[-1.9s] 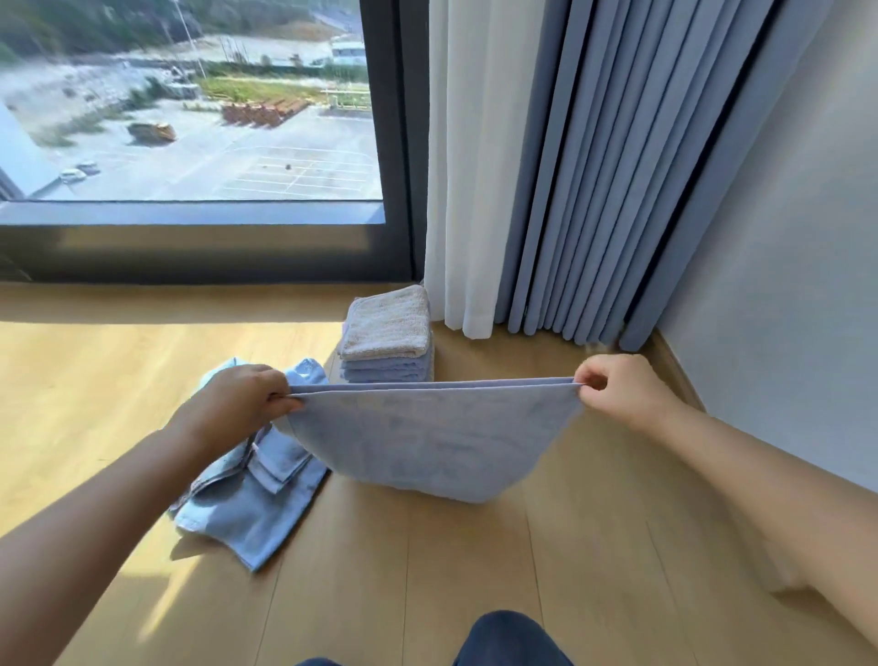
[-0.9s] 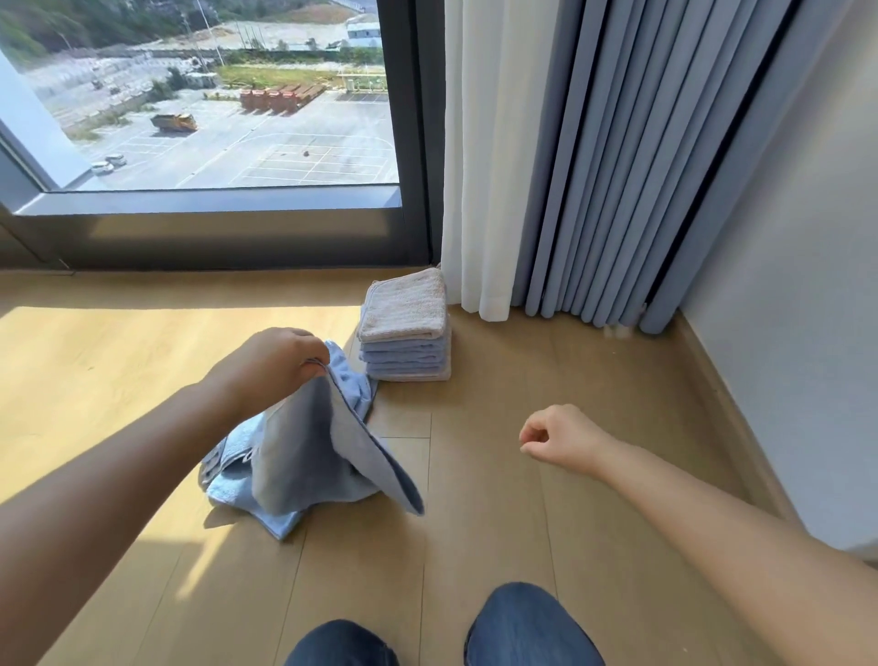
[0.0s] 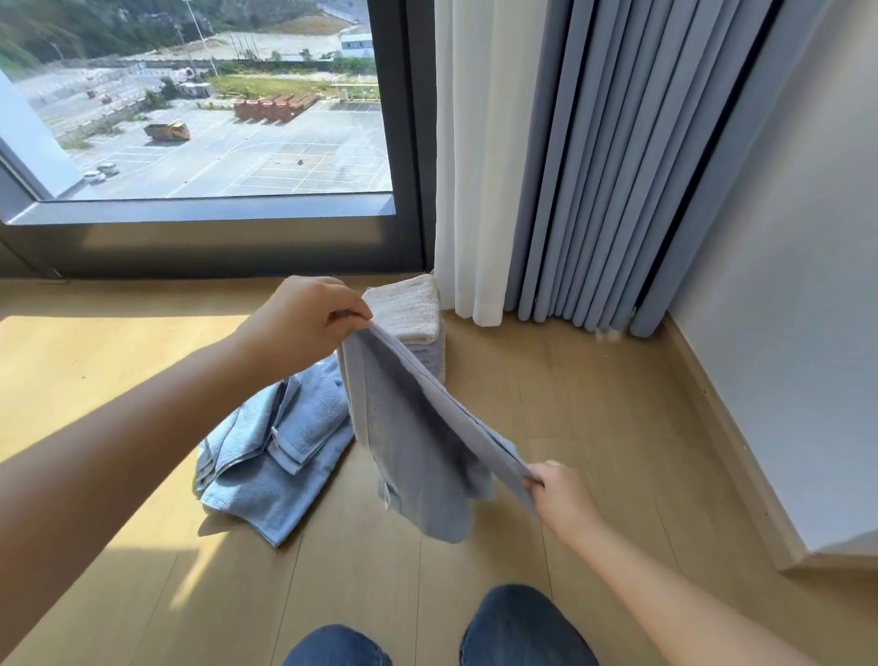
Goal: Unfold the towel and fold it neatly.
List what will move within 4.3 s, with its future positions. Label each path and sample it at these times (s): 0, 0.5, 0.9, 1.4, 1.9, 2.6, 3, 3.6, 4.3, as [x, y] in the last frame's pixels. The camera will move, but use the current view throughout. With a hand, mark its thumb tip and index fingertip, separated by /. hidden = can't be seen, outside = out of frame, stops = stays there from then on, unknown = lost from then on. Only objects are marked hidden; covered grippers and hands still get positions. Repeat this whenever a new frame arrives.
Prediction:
light blue towel: [425, 433] [439, 426] [433, 411] [429, 450] [442, 400] [471, 500] [478, 511] [471, 503] [472, 495]
left hand: [357, 310]/[367, 310] [284, 321]/[303, 325] [271, 341]/[288, 346] [276, 372]/[286, 371] [289, 347]/[300, 352] [350, 528]/[350, 530] [370, 483]/[374, 479] [384, 477]/[375, 465] [394, 471]/[379, 447]
right hand: [532, 483]/[523, 500] [589, 397]/[579, 400] [588, 374]/[553, 351] [589, 383]/[586, 395] [577, 331]/[561, 332] [619, 501]/[593, 491] [588, 472]/[575, 459] [551, 469]/[557, 464] [556, 470]/[560, 445]

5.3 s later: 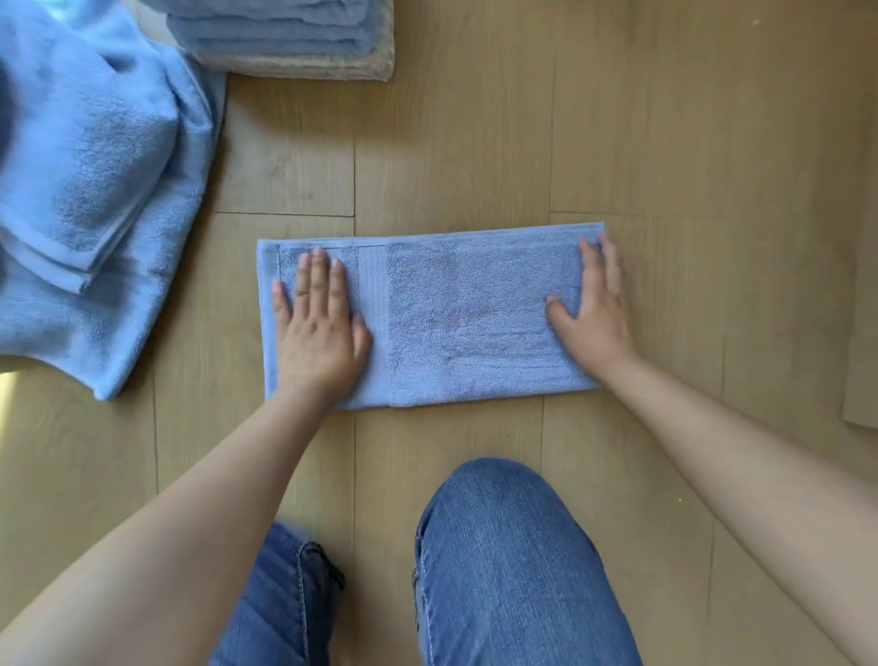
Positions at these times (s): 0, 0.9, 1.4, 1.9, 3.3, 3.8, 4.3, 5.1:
light blue towel: [432, 319] [466, 333] [412, 362] [393, 357] [400, 338] [392, 369] [381, 409] outside
left hand: [362, 311]/[328, 253] [612, 387]/[627, 383] [377, 458]/[420, 436] [292, 450]/[310, 419] [391, 340]/[366, 289] [361, 396]/[329, 377] [324, 452]/[325, 443] outside
right hand: [548, 291]/[582, 239] [609, 266]/[625, 263] [430, 239]/[442, 207] [305, 265]/[320, 237] [409, 338]/[429, 285] [428, 385]/[464, 317] [432, 415]/[445, 343] outside

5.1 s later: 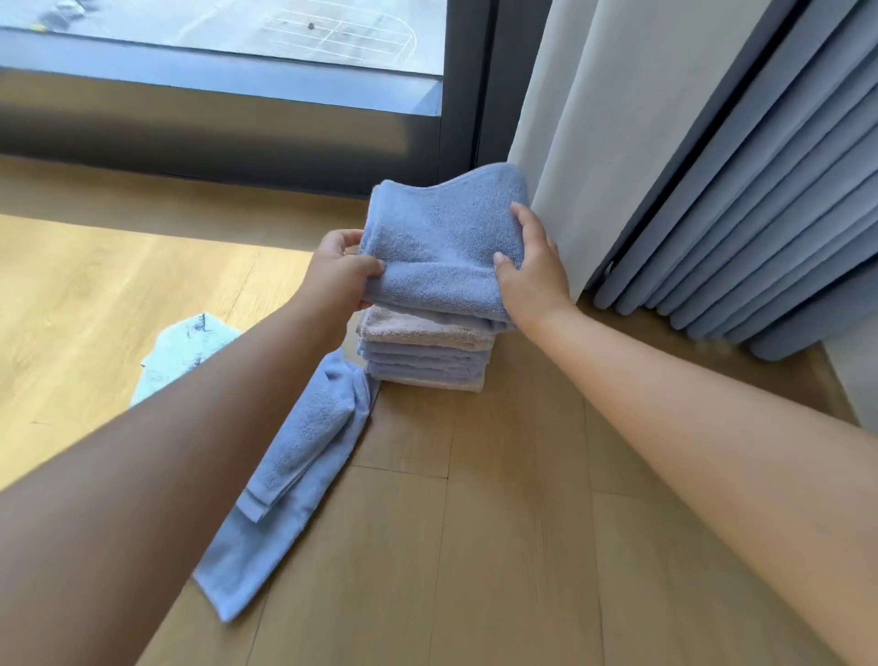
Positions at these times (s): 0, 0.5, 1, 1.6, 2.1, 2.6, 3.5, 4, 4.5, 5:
light blue towel: [442, 247] [429, 275] stops
light blue towel: [185, 350] [185, 350] [185, 350] [185, 350] [200, 394] [243, 387] [416, 495] [552, 612] [506, 471] [531, 507]
left hand: [378, 265]/[375, 232] [381, 297]/[367, 285] [306, 295]/[294, 281] [182, 433]/[155, 404] [97, 488]/[117, 470] [144, 434]/[139, 424] [421, 466]/[391, 394] [255, 541]/[208, 575] [251, 411]/[256, 436] [252, 395]/[280, 400]
right hand: [503, 247]/[514, 196] [469, 282]/[486, 248] [462, 290]/[456, 242] [246, 391]/[233, 350] [247, 395]/[247, 397] [298, 375]/[306, 373] [530, 589]/[534, 624] [803, 533]/[759, 537] [822, 461]/[802, 480] [849, 444]/[816, 440]

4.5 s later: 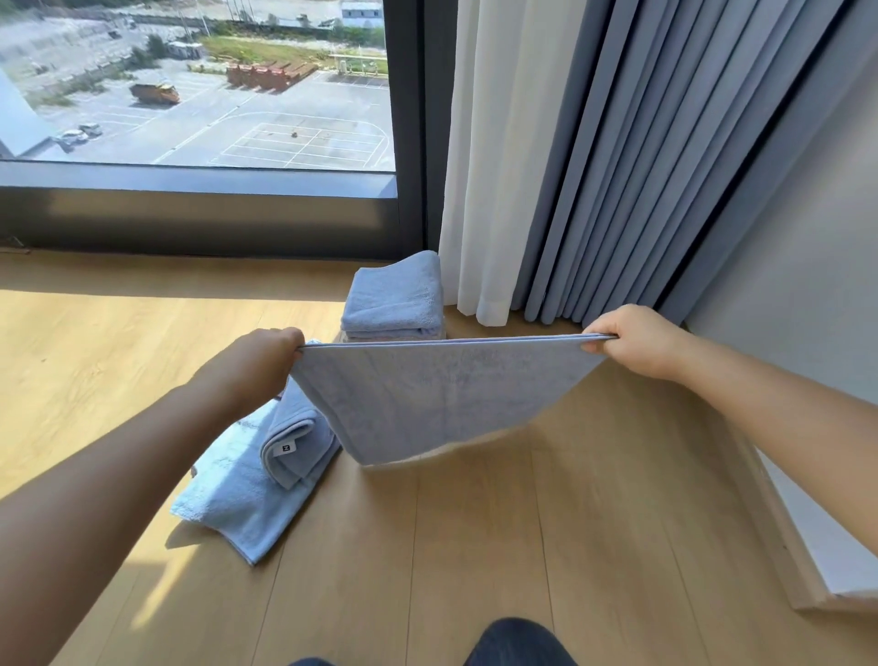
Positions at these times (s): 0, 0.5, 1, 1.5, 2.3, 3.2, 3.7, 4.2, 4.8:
light blue towel: [439, 391] [458, 414] [472, 379] [463, 530] stops
left hand: [289, 344]/[291, 360] [289, 337]/[302, 346] [286, 341]/[302, 329] [315, 588]/[325, 574] [373, 490]/[354, 487] [361, 584]/[365, 569] [406, 554]/[399, 534] [407, 517]/[384, 486] [413, 522]/[405, 484]
right hand: [584, 342]/[580, 356] [597, 333]/[590, 338] [614, 336]/[608, 339] [614, 563]/[595, 562] [558, 495]/[562, 493] [559, 539]/[561, 549] [516, 537]/[512, 521] [515, 512]/[531, 481] [523, 508]/[539, 475]

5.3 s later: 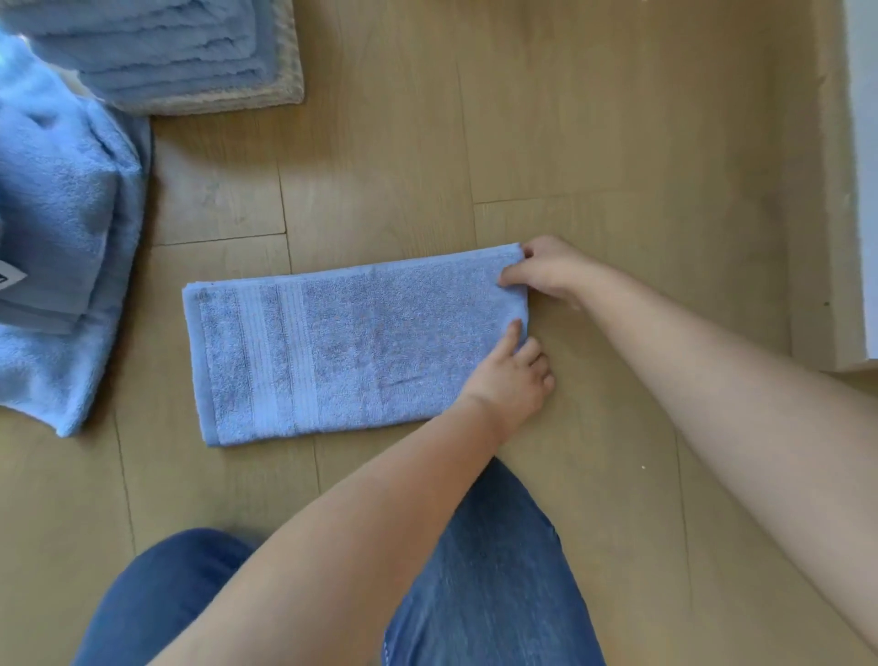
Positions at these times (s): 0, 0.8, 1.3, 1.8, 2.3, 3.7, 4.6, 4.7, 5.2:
light blue towel: [359, 346] [325, 347] [297, 374] [322, 361] [322, 361] [22, 220] outside outside outside
left hand: [528, 375]/[539, 358] [350, 397]/[359, 416] [221, 494]/[229, 468] [294, 372]/[277, 333] [297, 365]/[267, 316] outside outside outside outside
right hand: [494, 281]/[491, 275] [349, 214]/[356, 196] [255, 294]/[249, 266] [307, 360]/[322, 319] [327, 355]/[347, 291] [145, 186]/[104, 22] outside outside outside

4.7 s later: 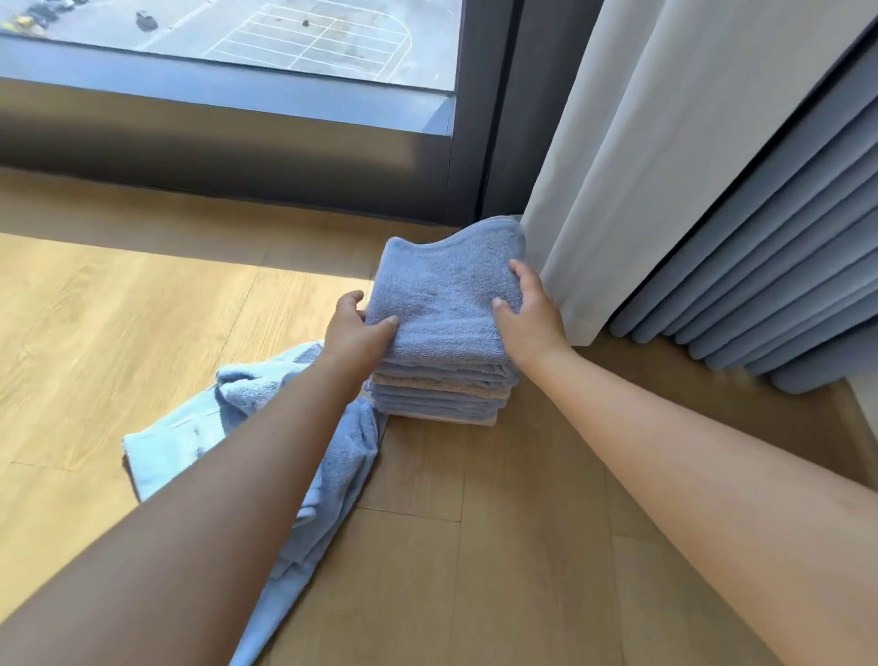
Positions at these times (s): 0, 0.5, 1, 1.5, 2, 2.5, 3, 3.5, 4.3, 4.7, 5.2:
light blue towel: [329, 460] [329, 460] [329, 460] [301, 434] [318, 486] [541, 644] [561, 576] [529, 573] [519, 576] [520, 580] [531, 592]
left hand: [395, 314]/[365, 287] [433, 307]/[422, 261] [312, 310]/[293, 273] [255, 512]/[274, 500] [301, 515]/[322, 474] [412, 632]/[421, 654] [401, 539]/[405, 521] [392, 652]/[409, 625] [426, 529]/[395, 487] [408, 520]/[415, 481] [395, 533]/[391, 527]
right hand: [498, 292]/[507, 253] [468, 277]/[472, 229] [412, 297]/[394, 248] [298, 486]/[315, 489] [404, 590]/[411, 606] outside/[612, 651] [774, 576]/[730, 555] [699, 654]/[673, 621] [605, 538]/[629, 499] [620, 510]/[620, 503] [665, 547]/[661, 537]

